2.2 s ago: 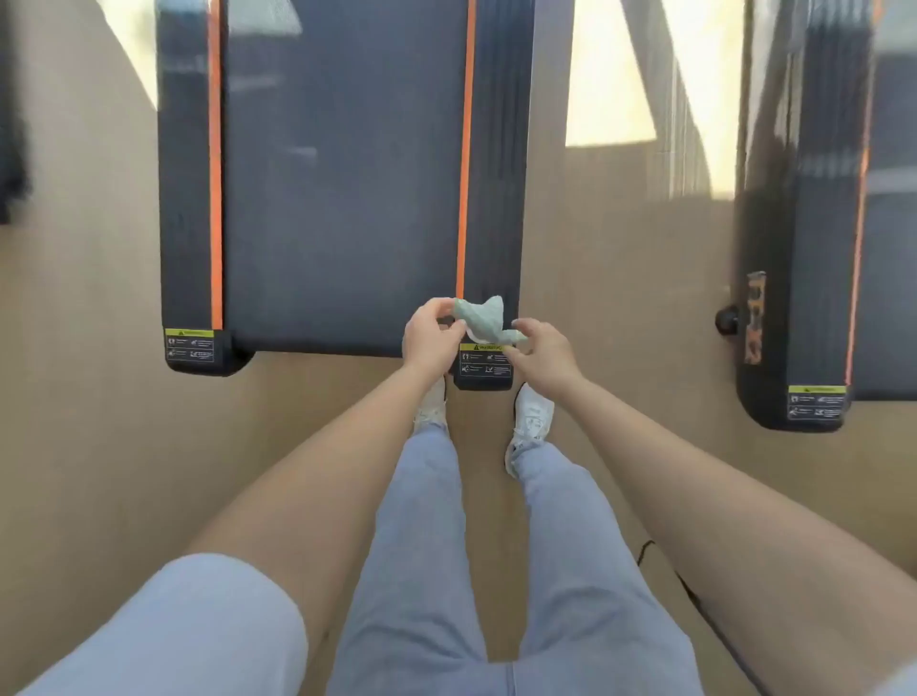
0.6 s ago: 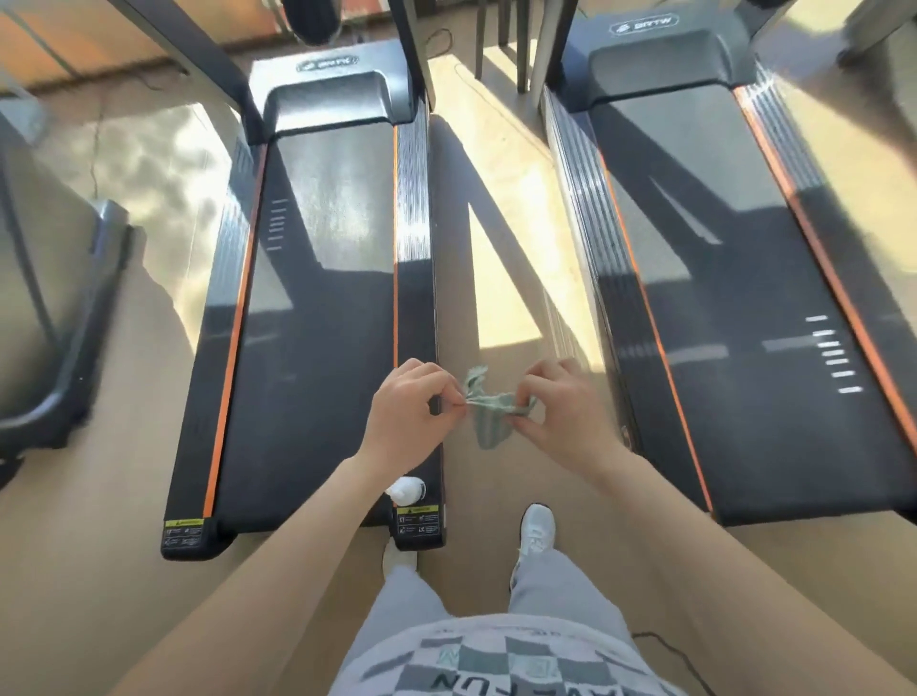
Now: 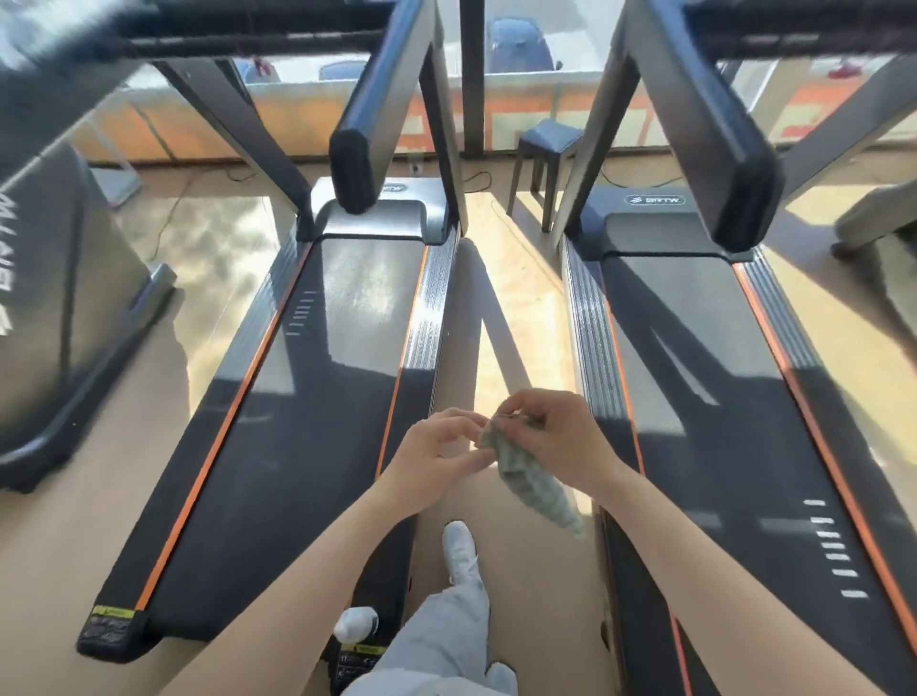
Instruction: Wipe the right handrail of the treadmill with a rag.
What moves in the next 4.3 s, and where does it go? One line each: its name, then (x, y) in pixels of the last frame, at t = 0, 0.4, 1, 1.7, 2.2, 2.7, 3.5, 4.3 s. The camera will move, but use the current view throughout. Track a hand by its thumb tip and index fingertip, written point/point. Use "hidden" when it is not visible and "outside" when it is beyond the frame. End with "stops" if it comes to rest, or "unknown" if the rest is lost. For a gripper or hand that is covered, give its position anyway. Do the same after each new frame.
green striped rag: (530, 474) (429, 302) (362, 189) (365, 154) (362, 155) (373, 109) (401, 64) (417, 15)
left hand: (492, 453)/(491, 451) (417, 312)/(405, 316) (335, 169)/(340, 159) (337, 137)/(338, 128) (355, 121)/(356, 103) (378, 72)/(366, 62) (402, 30)/(393, 26) outside
right hand: (496, 421)/(498, 426) (445, 268)/(449, 271) (411, 182)/(408, 178) (371, 174)/(373, 140) (361, 138)/(371, 117) (380, 73)/(394, 61) (406, 43)/(410, 24) (418, 12)/(423, 1)

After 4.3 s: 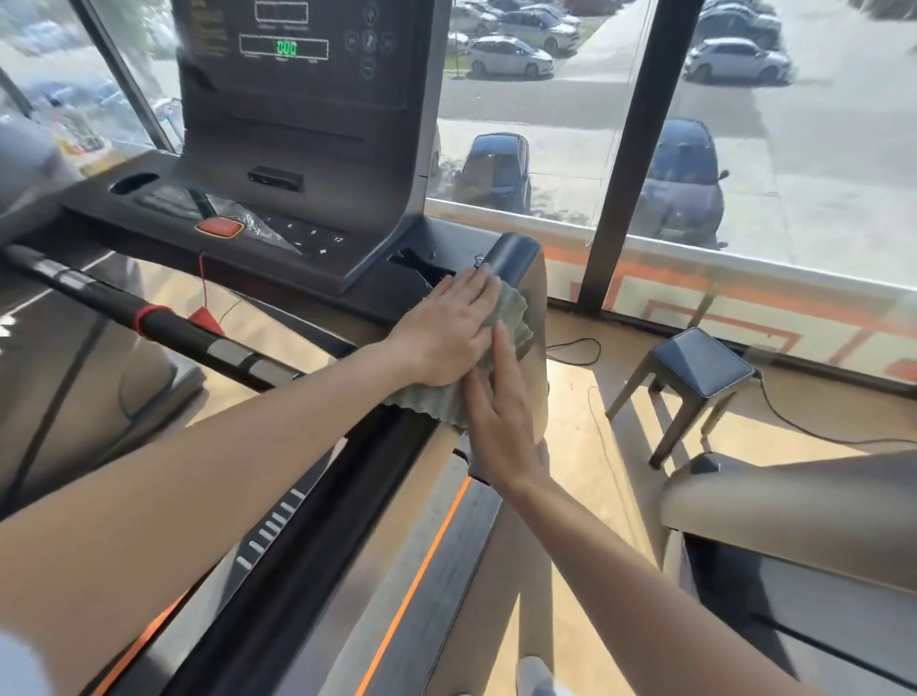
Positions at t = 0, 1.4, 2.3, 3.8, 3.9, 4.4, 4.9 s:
green striped rag: (473, 352) (451, 298) (472, 304) (378, 520) (352, 566) outside outside
left hand: (489, 318)/(493, 270) (432, 315)/(423, 272) (462, 313)/(442, 271) (338, 601)/(336, 507) (296, 654)/(299, 562) outside outside
right hand: (468, 363)/(494, 324) (460, 318)/(456, 276) (490, 301)/(488, 256) (397, 516)/(431, 462) (372, 564)/(410, 499) outside/(288, 688) outside

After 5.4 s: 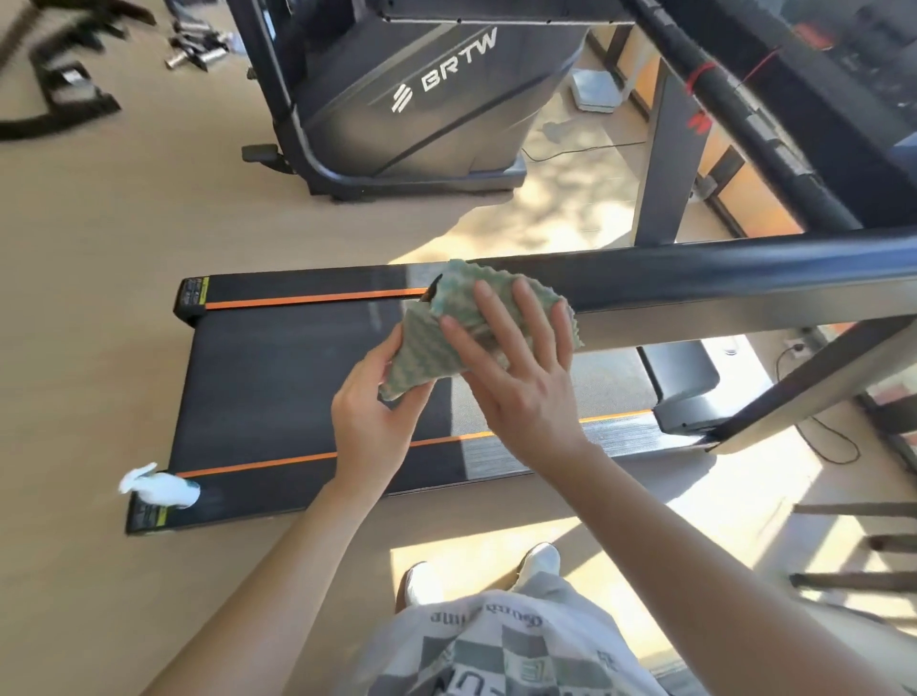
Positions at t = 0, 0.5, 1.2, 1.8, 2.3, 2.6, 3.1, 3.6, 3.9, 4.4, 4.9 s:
green striped rag: (466, 323) (464, 359) (492, 394) (489, 382) (461, 388) (572, 366) (668, 352) (767, 341) (805, 336) (808, 340) outside
left hand: (432, 374)/(400, 330) (439, 374)/(429, 350) (414, 361)/(405, 333) (434, 369)/(420, 296) (477, 300)/(476, 259) (572, 294)/(555, 251) (636, 311)/(580, 257) (815, 300)/(787, 221) (812, 299)/(783, 227) (822, 300)/(775, 241) (827, 301)/(765, 246)
right hand: (478, 347)/(459, 308) (486, 400)/(530, 339) (515, 379)/(496, 380) (522, 354)/(489, 352) (561, 356)/(484, 342) (646, 338)/(568, 319) (751, 317)/(672, 302) (857, 322)/(773, 301) (891, 316)/(808, 295) (902, 310)/(819, 296) (878, 315)/(900, 284)

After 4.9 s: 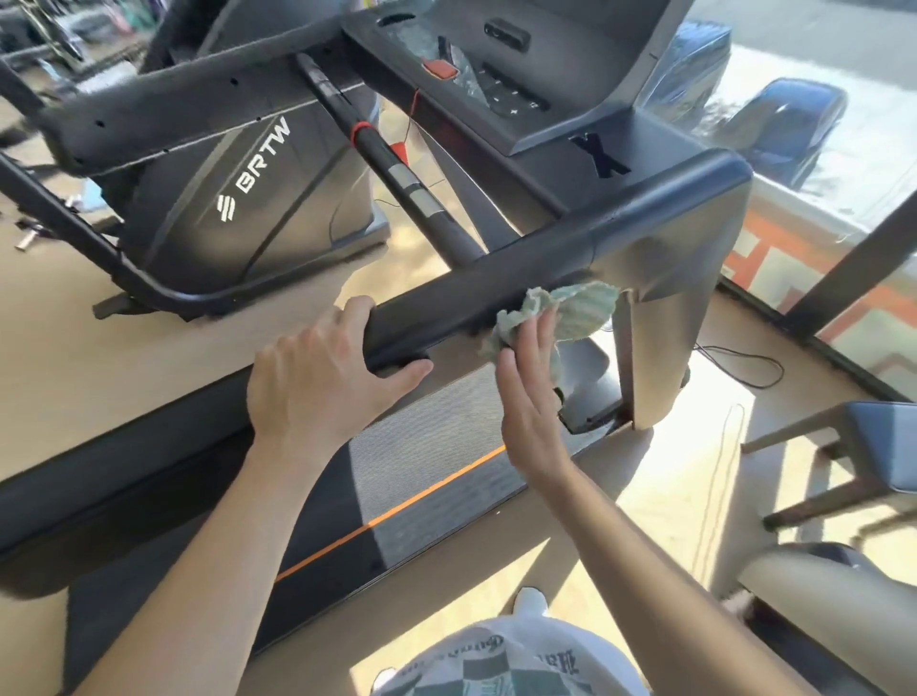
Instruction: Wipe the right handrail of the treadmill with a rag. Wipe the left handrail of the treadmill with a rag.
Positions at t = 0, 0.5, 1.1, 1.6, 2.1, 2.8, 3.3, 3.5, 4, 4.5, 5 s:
green striped rag: (556, 316) (480, 274) (453, 306) (199, 440) (14, 524) outside outside (43, 463) (89, 446) (160, 411) (322, 331)
left hand: (429, 361)/(358, 324) (393, 362)/(362, 288) (417, 332)/(428, 280) (154, 459)/(155, 414) outside outside outside/(5, 472) (20, 473)/(80, 441) (35, 474)/(101, 437) (137, 423)/(195, 429) (277, 362)/(343, 322)
right hand: (504, 347)/(528, 301) (468, 301)/(438, 272) (467, 322)/(449, 285) (227, 425)/(234, 380) (39, 523)/(49, 477) outside outside/(60, 466) outside/(120, 428) (49, 480)/(163, 440) (13, 485)/(127, 451) (73, 449)/(171, 443)

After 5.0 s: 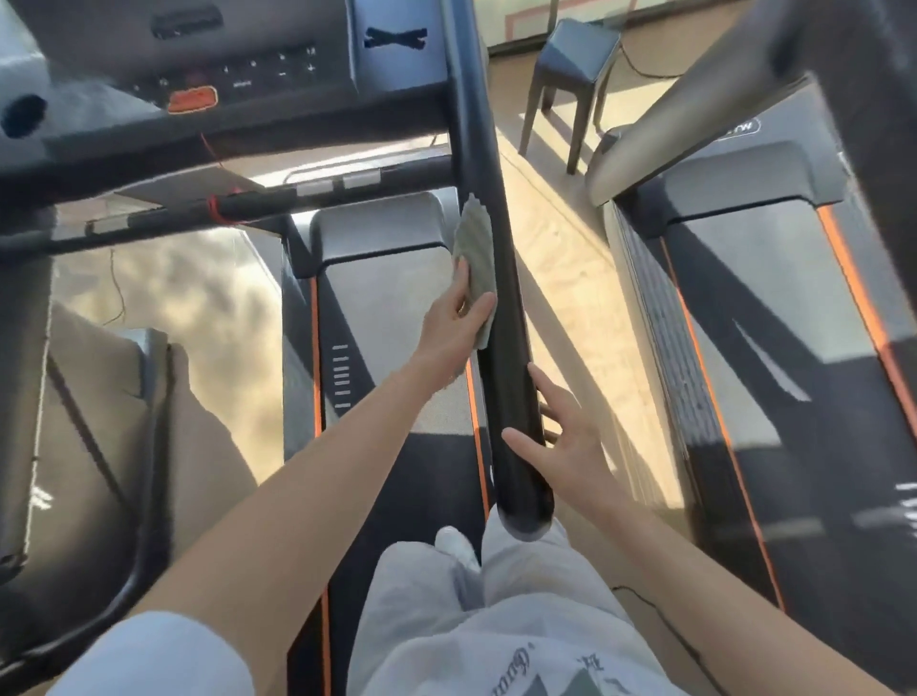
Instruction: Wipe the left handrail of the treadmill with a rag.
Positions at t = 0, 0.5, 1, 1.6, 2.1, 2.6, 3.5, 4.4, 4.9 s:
green striped rag: (477, 265) (481, 264) (486, 307) (483, 168) (463, 140) (422, 158) (386, 180) (452, 242) (452, 301)
left hand: (493, 296)/(466, 258) (500, 305)/(479, 255) (500, 356)/(493, 294) (493, 213)/(510, 187) (426, 190)/(434, 154) (382, 179)/(386, 169) (361, 202)/(384, 173) (450, 248)/(462, 229) (453, 287)/(463, 287)
right hand: (505, 431)/(528, 366) (494, 420)/(531, 367) (495, 420)/(533, 390) (471, 281)/(506, 243) (448, 184)/(461, 148) (409, 207)/(417, 176) (367, 192)/(385, 183) (472, 302)/(499, 250) (488, 360)/(535, 376)

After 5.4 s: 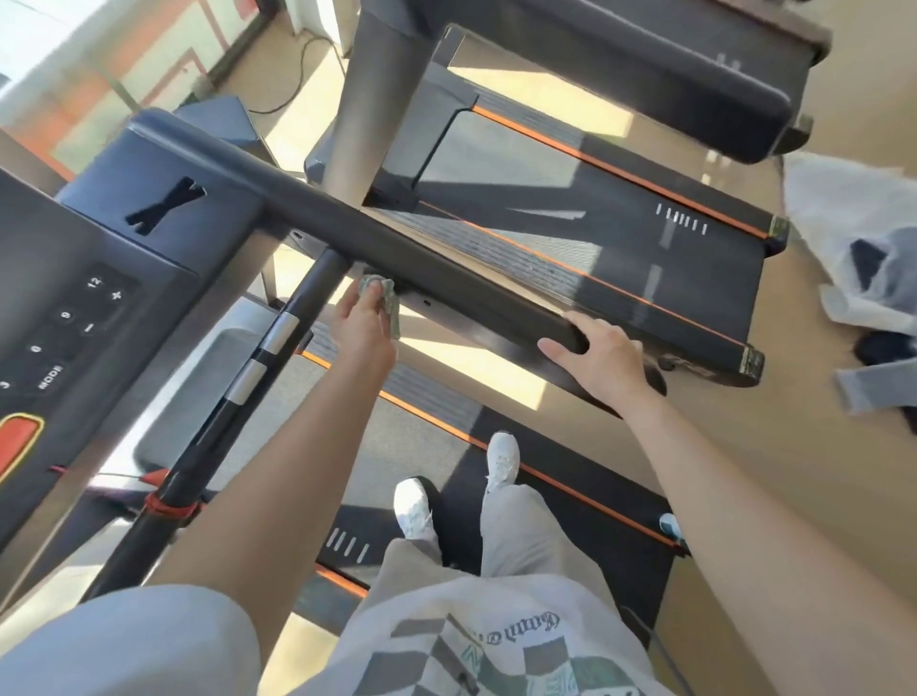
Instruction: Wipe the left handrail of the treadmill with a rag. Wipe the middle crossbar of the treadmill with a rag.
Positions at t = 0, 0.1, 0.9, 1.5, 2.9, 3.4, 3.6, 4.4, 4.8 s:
green striped rag: (381, 300) (392, 302) (561, 388) (599, 415) (522, 361) (442, 355) (380, 382) (269, 365) (265, 355)
left hand: (383, 288)/(369, 286) (395, 291)/(381, 289) (563, 384)/(548, 381) (595, 406)/(584, 404) (522, 343)/(516, 344) (430, 342)/(442, 333) (377, 380)/(363, 359) (246, 406)/(252, 395) (257, 401)/(236, 375)
right hand: (545, 336)/(564, 316) (543, 337)/(564, 317) (617, 376)/(600, 334) (624, 375)/(603, 336) (619, 371)/(602, 334) (447, 364)/(431, 326) (396, 371)/(375, 362) (320, 350)/(307, 355) (283, 365)/(260, 355)

